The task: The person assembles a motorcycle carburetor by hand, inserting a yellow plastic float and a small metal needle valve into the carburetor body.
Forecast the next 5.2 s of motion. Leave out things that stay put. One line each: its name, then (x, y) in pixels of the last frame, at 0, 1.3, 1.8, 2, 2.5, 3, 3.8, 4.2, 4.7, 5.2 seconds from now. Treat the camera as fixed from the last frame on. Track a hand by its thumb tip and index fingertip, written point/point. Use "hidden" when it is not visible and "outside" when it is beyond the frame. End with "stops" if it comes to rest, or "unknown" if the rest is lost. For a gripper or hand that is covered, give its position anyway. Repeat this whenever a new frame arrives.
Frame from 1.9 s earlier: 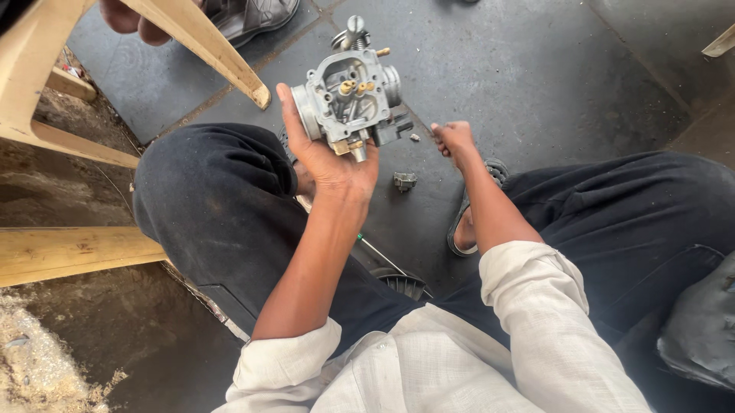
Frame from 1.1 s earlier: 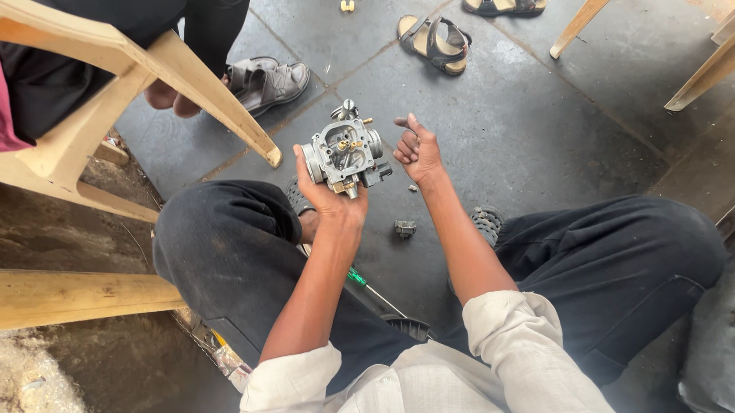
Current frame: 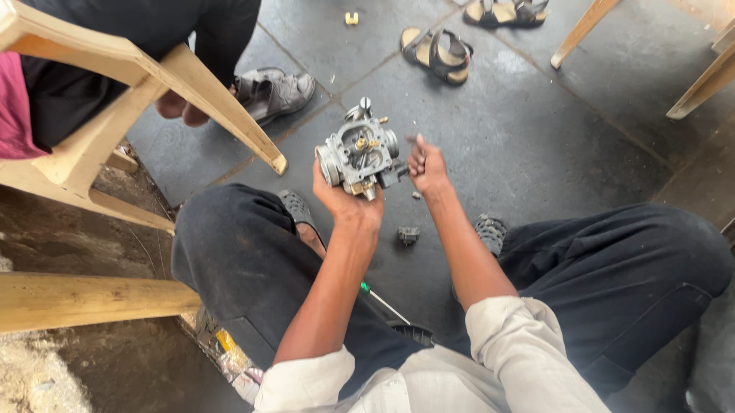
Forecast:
grey metal carburetor body: (359, 155) (347, 148) (341, 148) (339, 148) (332, 148) (316, 154) (328, 174) (348, 174) (388, 164) (413, 164)
yellow plastic float: (351, 18) (351, 18) (351, 18) (351, 18) (351, 18) hidden hidden hidden (447, 106) (465, 117)
small metal needle valve: hidden hidden hidden (413, 170) (407, 185) hidden hidden hidden hidden hidden
left hand: (316, 151)/(336, 136) (305, 155)/(330, 134) (301, 156)/(325, 136) (300, 156)/(323, 136) (290, 158)/(317, 136) (277, 168)/(310, 143) (281, 182)/(326, 156) (307, 173)/(330, 157) (337, 158)/(361, 145) (365, 147)/(389, 142)
right hand: (419, 135)/(408, 140) (420, 121)/(402, 124) (419, 146)/(408, 151) (415, 153)/(406, 158) (428, 157)/(400, 166) (396, 201)/(395, 212) (372, 231)/(380, 222) (376, 201)/(378, 197) (455, 97)/(455, 80) (473, 110)/(493, 100)

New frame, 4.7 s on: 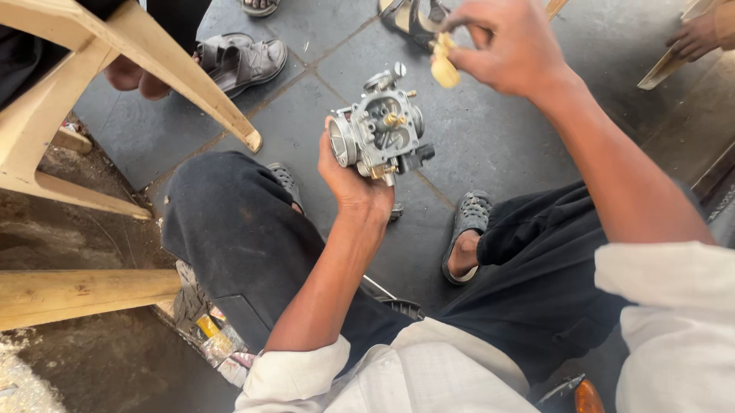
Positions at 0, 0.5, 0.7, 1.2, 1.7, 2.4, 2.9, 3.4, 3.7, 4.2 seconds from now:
grey metal carburetor body: (381, 130) (409, 129) (408, 130) (409, 131) (407, 131) (411, 131) (414, 134) (408, 127) (413, 125) (415, 123)
yellow plastic float: (444, 62) (473, 72) (456, 93) (444, 104) (439, 108) (454, 119) (450, 117) (420, 117) (429, 111) (441, 111)
left hand: (326, 124)/(351, 109) (356, 112)/(382, 105) (356, 114)/(383, 106) (356, 114)/(384, 107) (356, 112)/(385, 104) (356, 112)/(388, 105) (367, 113)/(397, 107) (355, 113)/(383, 100) (357, 112)/(392, 99) (360, 109)/(391, 98)
right hand: (453, 51)/(453, 30) (481, 64)/(506, 52) (449, 83)/(487, 83) (440, 101)/(465, 93) (445, 109)/(455, 101) (455, 113)/(449, 91) (456, 107)/(453, 86) (450, 113)/(452, 77) (426, 165)/(408, 76) (439, 164)/(437, 77)

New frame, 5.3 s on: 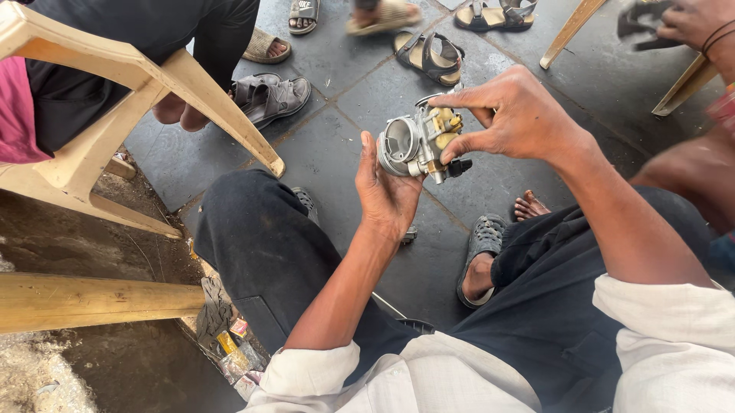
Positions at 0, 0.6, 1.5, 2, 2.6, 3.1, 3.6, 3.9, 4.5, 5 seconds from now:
grey metal carburetor body: (418, 143) (421, 153) (440, 150) (440, 149) (440, 148) (447, 160) (447, 153) (446, 153) (454, 157) (454, 151)
yellow plastic float: (444, 128) (426, 152) (440, 140) (437, 137) (439, 136) (444, 138) (442, 138) (440, 136) (447, 134) (433, 129)
left hand: (360, 135)/(402, 124) (366, 136)/(402, 119) (411, 133)/(420, 121) (407, 131)/(425, 121) (404, 132)/(431, 130) (409, 134)/(442, 137) (408, 133)/(443, 140) (405, 132)/(441, 136) (419, 137)/(438, 128) (411, 133)/(441, 131)
right hand: (447, 157)/(432, 100) (422, 184)/(406, 123) (442, 178)/(431, 110) (444, 164)/(436, 109) (441, 159)/(439, 113) (449, 156)/(443, 115) (443, 163)/(442, 112) (443, 170)/(443, 111) (451, 164)/(444, 106) (442, 162)/(432, 90)

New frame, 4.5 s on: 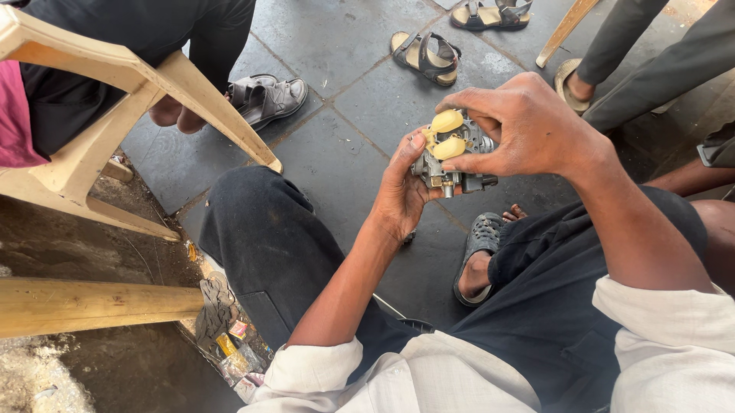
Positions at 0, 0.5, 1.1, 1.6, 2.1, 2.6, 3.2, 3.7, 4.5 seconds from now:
grey metal carburetor body: (452, 157) (452, 152) (436, 137) (430, 134) (427, 135) (427, 136) (427, 138) (424, 141) (420, 146)
yellow plastic float: (446, 134) (431, 130) (409, 120) (402, 120) (399, 118) (398, 119) (400, 119) (398, 119) (406, 121)
small metal needle valve: hidden hidden (485, 89) (480, 81) (470, 89) (468, 99) (436, 125) (429, 121) (428, 122)
left hand: (417, 138)/(436, 129) (410, 133)/(439, 132) (391, 128)/(417, 123) (384, 128)/(411, 123) (384, 127)/(414, 124) (383, 127)/(414, 124) (382, 129)/(417, 125) (379, 128)/(412, 122) (385, 132)/(408, 126)
right hand: (449, 165)/(442, 106) (441, 162)/(430, 91) (494, 83)/(478, 75) (486, 81)/(474, 73) (477, 86)/(472, 77) (476, 85)/(466, 90) (447, 130)/(438, 115) (437, 125)/(434, 117) (428, 124)/(434, 116)

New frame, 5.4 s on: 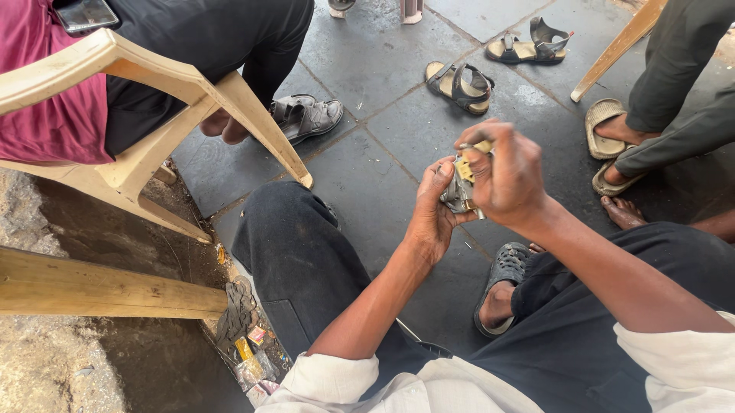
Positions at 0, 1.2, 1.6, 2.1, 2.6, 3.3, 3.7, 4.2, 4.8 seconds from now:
grey metal carburetor body: (459, 193) (482, 194) (480, 212) (481, 211) (479, 211) (477, 213) (479, 208) (473, 210) (470, 210)
yellow plastic float: (470, 161) (489, 148) (474, 165) (470, 162) (465, 164) (473, 161) (466, 157) (457, 157) (451, 157)
small metal needle valve: (464, 146) (491, 107) (473, 127) (468, 128) (461, 130) (475, 119) (466, 121) (456, 123) (448, 124)
left hand: (445, 163)/(457, 160) (464, 173)/(460, 172) (452, 167)/(465, 184) (492, 190)/(460, 165) (481, 184)/(456, 163) (473, 184)/(461, 176) (470, 182)/(454, 166) (464, 172)/(457, 170) (458, 172)/(449, 166)
right hand: (466, 146)/(474, 139) (495, 109)/(496, 109) (476, 128)/(474, 129) (473, 126)/(473, 127) (464, 133)/(463, 134) (481, 120)/(475, 125) (471, 122)/(468, 122) (462, 125)/(462, 127) (451, 126)/(453, 129)

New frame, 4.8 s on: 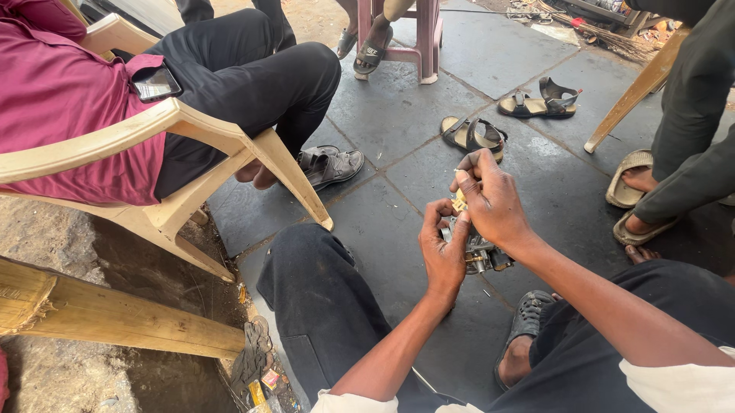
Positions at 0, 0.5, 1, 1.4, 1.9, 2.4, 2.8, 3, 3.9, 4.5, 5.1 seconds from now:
yellow plastic float: (461, 200) (462, 199) (461, 199) (467, 194) (472, 195) (469, 189) (468, 187) (468, 187) (456, 202) (433, 194) (436, 191)
small metal needle valve: (457, 171) (453, 174) (454, 175) (470, 164) (476, 161) (481, 150) (473, 160) (477, 159) (460, 172) (454, 179) (451, 188)
left hand: (467, 214)/(459, 208) (466, 215)/(459, 208) (464, 210)/(463, 208) (461, 209)/(456, 206) (465, 213)/(464, 205) (461, 207)/(460, 204) (464, 206)/(460, 204) (465, 207)/(455, 198) (473, 210)/(446, 181) (446, 200)/(424, 183) (444, 205)/(426, 176)
right hand: (459, 172)/(461, 175) (456, 177)/(460, 176) (454, 177)/(460, 174) (472, 164)/(474, 162) (477, 160)/(481, 160) (484, 151)/(486, 151) (478, 161)/(479, 160) (479, 160)/(480, 159) (462, 172)/(468, 170) (457, 180)/(462, 177) (452, 192)/(454, 182)

